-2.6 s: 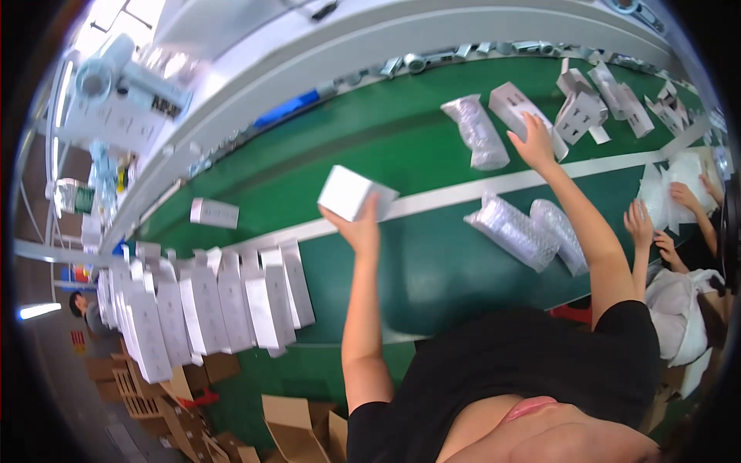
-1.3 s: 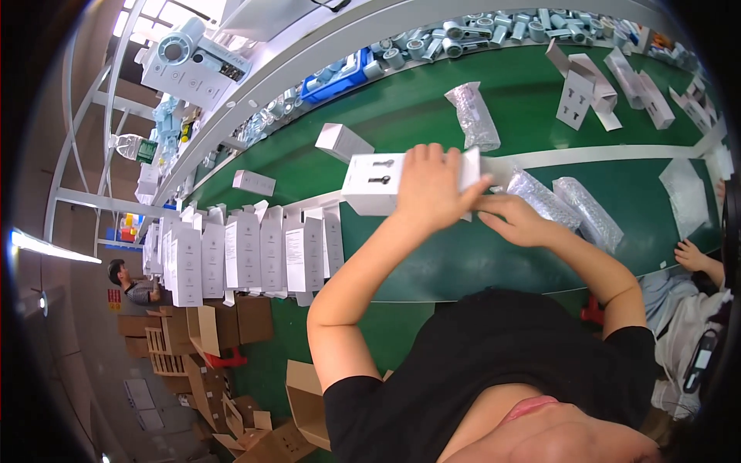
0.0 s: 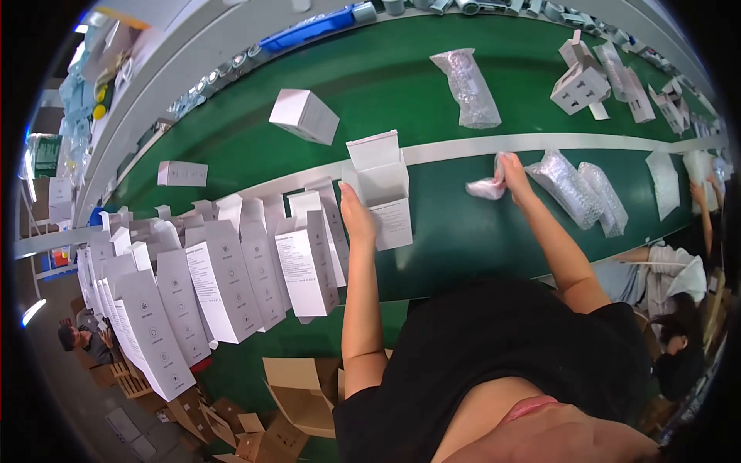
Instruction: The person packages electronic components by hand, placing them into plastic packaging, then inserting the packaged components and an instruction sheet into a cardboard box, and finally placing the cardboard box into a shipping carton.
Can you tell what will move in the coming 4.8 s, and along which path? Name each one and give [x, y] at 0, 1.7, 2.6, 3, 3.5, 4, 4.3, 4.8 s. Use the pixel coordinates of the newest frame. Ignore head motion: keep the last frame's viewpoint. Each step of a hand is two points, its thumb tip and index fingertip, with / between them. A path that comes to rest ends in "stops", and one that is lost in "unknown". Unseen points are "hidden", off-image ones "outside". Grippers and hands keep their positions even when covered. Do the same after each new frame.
white product box: [382, 199] [381, 210] [420, 232] [407, 250] [390, 242] [397, 244] [399, 233] [391, 230]
bubble-wrapped handheld fan: [467, 88] [415, 92] [418, 206] [360, 268] [361, 263] [380, 275] hidden hidden
small plastic accessory packet: [487, 184] [432, 66] hidden hidden hidden hidden hidden hidden
left hand: [339, 185]/[358, 174] [342, 220]/[353, 200] [392, 202]/[405, 186] [385, 226]/[390, 193] [397, 244]/[369, 225] [399, 249]/[372, 231] [419, 251]/[399, 233] [400, 252]/[387, 229]
right hand: [496, 162]/[494, 158] [420, 99]/[430, 82] [439, 188]/[423, 183] [411, 246]/[396, 241] [411, 257]/[395, 246] [420, 249]/[407, 234] [424, 234]/[411, 225] [415, 262]/[404, 252]

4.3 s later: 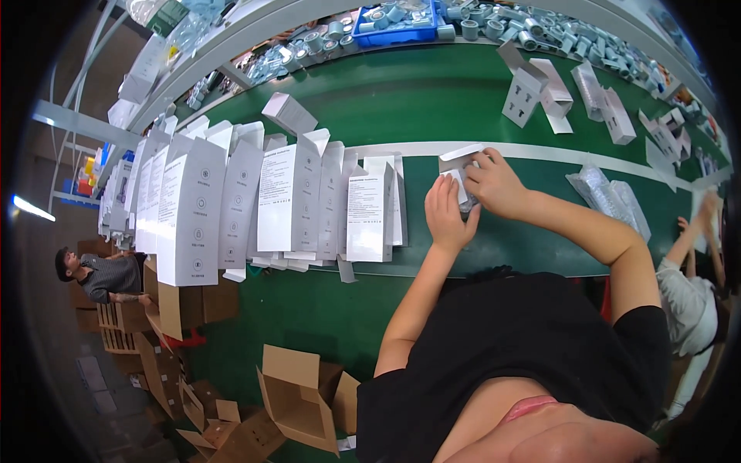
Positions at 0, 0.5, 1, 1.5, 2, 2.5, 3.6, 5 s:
white product box: [461, 181] [459, 180] [467, 176] [465, 178] [446, 185] [447, 188] [365, 81] [365, 81]
white product box: [523, 95] [523, 95] [523, 95] [523, 95] [523, 95] [523, 95] [428, 44] hidden
white product box: [552, 89] [552, 89] [552, 89] [552, 89] [552, 89] [552, 89] [518, 146] [427, 216]
white product box: [617, 117] [617, 117] [617, 117] [617, 117] [617, 117] [617, 117] [617, 117] [520, 106]
left hand: [472, 203]/[461, 180] [456, 203]/[449, 179] [466, 205]/[458, 179] [466, 204]/[458, 177] [467, 205]/[434, 169] [470, 207]/[438, 173] [436, 95]/[397, 80] [500, 222]/[496, 194]
right hand: [478, 187]/[469, 177] [472, 204]/[466, 192] [483, 200]/[475, 185] [479, 177]/[473, 149] [463, 199]/[444, 176] [462, 214]/[443, 187] [566, 146]/[556, 141] [511, 84]/[533, 64]

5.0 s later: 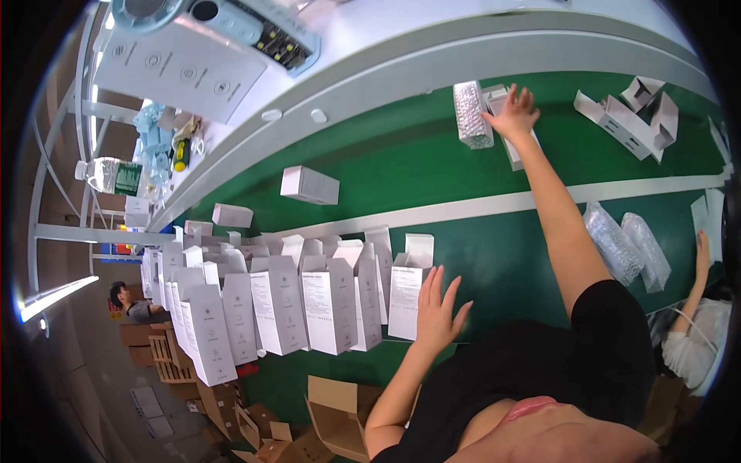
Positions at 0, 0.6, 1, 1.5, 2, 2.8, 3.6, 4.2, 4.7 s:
white product box: [509, 127] [480, 249] [456, 254] [468, 214] [439, 267] [459, 255] [459, 274] [472, 267] [464, 261]
bubble-wrapped handheld fan: [471, 113] [471, 113] [471, 113] [471, 113] [395, 131] [468, 264] [445, 295] hidden hidden
small plastic accessory packet: hidden hidden hidden [549, 206] [420, 114] hidden [498, 236] [483, 245] [472, 245]
left hand: [466, 301]/[458, 276] [475, 228]/[443, 204] [537, 258]/[519, 215] [462, 204]/[444, 179] [421, 276]/[431, 249] [467, 250]/[451, 222] [487, 274]/[454, 245] [469, 268]/[466, 262] [469, 268]/[463, 260]
right hand: [489, 110]/[507, 80] [510, 268]/[511, 241] [497, 235]/[484, 221] [542, 195]/[528, 178] [390, 125]/[395, 115] [533, 234]/[507, 211] [514, 232]/[478, 216] [483, 238]/[475, 225] [494, 260]/[489, 253]

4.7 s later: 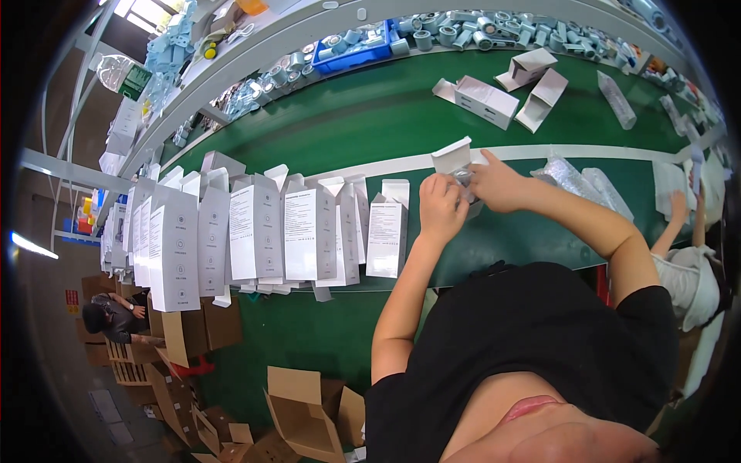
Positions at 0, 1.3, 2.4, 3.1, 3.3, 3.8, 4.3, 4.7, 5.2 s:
white product box: [461, 179] [465, 182] [454, 190] [339, 116] [334, 120] stops
white product box: [484, 102] [484, 102] [484, 102] [484, 102] [390, 102] [456, 154] [462, 156] [571, 151] [532, 185]
bubble-wrapped handheld fan: [570, 183] [570, 183] [570, 183] [570, 183] [570, 183] [570, 183] [570, 183] [570, 183] [546, 179]
small plastic accessory packet: hidden hidden hidden hidden hidden hidden hidden [543, 174] [559, 192]
left hand: [461, 198]/[457, 187] [475, 204]/[461, 176] [478, 209]/[444, 169] [450, 221]/[429, 206] [435, 205]/[414, 194] [444, 145]/[417, 130] [524, 192]/[502, 158] [504, 139]/[482, 123] [471, 156]/[470, 150]
right hand: [484, 191]/[480, 185] [472, 175]/[455, 153] [464, 215]/[441, 182] [351, 123]/[340, 92] [411, 128]/[408, 92] [491, 189]/[484, 165] [481, 176]/[465, 178] [546, 176]/[548, 161] [554, 202]/[568, 186]

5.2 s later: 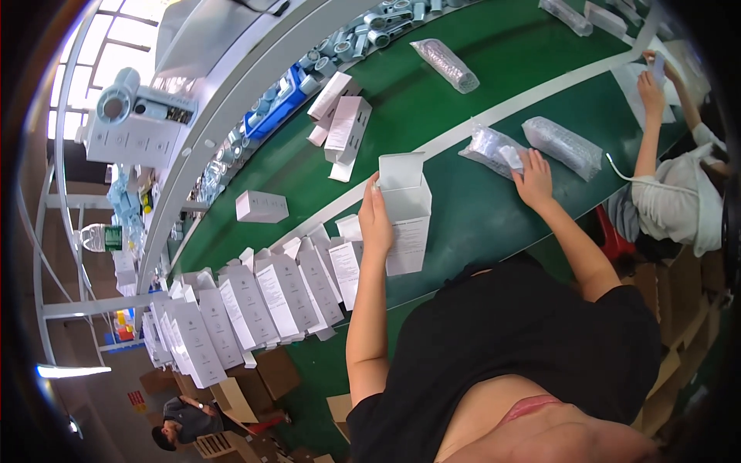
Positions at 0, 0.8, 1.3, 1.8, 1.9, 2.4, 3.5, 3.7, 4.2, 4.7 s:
white product box: [404, 220] [433, 236] [444, 200] [437, 201] [435, 199] [424, 197] [420, 215] [422, 214] [420, 212] [412, 212]
bubble-wrapped handheld fan: [493, 150] [410, 209] [419, 192] [407, 219] hidden hidden hidden hidden hidden hidden
small plastic accessory packet: [512, 159] [448, 188] hidden hidden hidden hidden hidden hidden hidden hidden
left hand: [375, 189]/[381, 176] [390, 209]/[390, 190] [391, 220]/[394, 189] [392, 228]/[380, 199] [393, 229]/[379, 201] [415, 230]/[389, 215] [422, 229]/[382, 217] [425, 231]/[382, 213] [433, 232]/[394, 203] [419, 226]/[381, 205]
right hand: [511, 171]/[519, 148] [464, 202]/[436, 175] [427, 215]/[422, 214] [419, 227]/[409, 222] [424, 229]/[415, 225] [424, 223]/[416, 217] [425, 239]/[403, 225] [417, 241]/[395, 228] [415, 238]/[389, 222] [403, 233]/[375, 205]

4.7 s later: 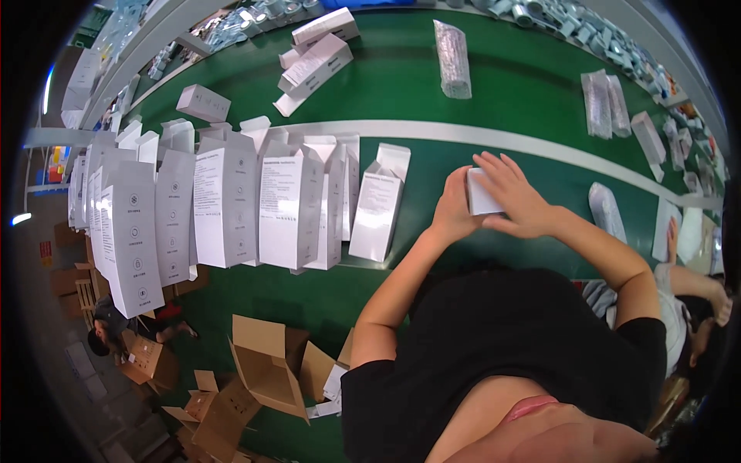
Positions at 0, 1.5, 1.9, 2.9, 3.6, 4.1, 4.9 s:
white product box: [376, 213] [376, 213] [376, 213] [364, 202] [458, 215] [465, 280] [479, 243]
white product box: [485, 192] [276, 87] stops
bubble-wrapped handheld fan: [596, 104] [555, 94] [570, 188] [582, 212] stops
bubble-wrapped handheld fan: [618, 106] [618, 106] [618, 106] [578, 189] [571, 212] stops
left hand: [489, 211]/[465, 166] [520, 206]/[519, 199] [519, 191]/[509, 183] [387, 206]/[355, 189] [453, 230]/[439, 179] [502, 229]/[510, 199] [478, 236]/[481, 181]
right hand: [487, 214]/[478, 167] [549, 103]/[570, 103] [566, 208]/[574, 188] [565, 209]/[562, 180] [499, 250]/[522, 195] [485, 284]/[477, 240] [516, 235]/[511, 219]

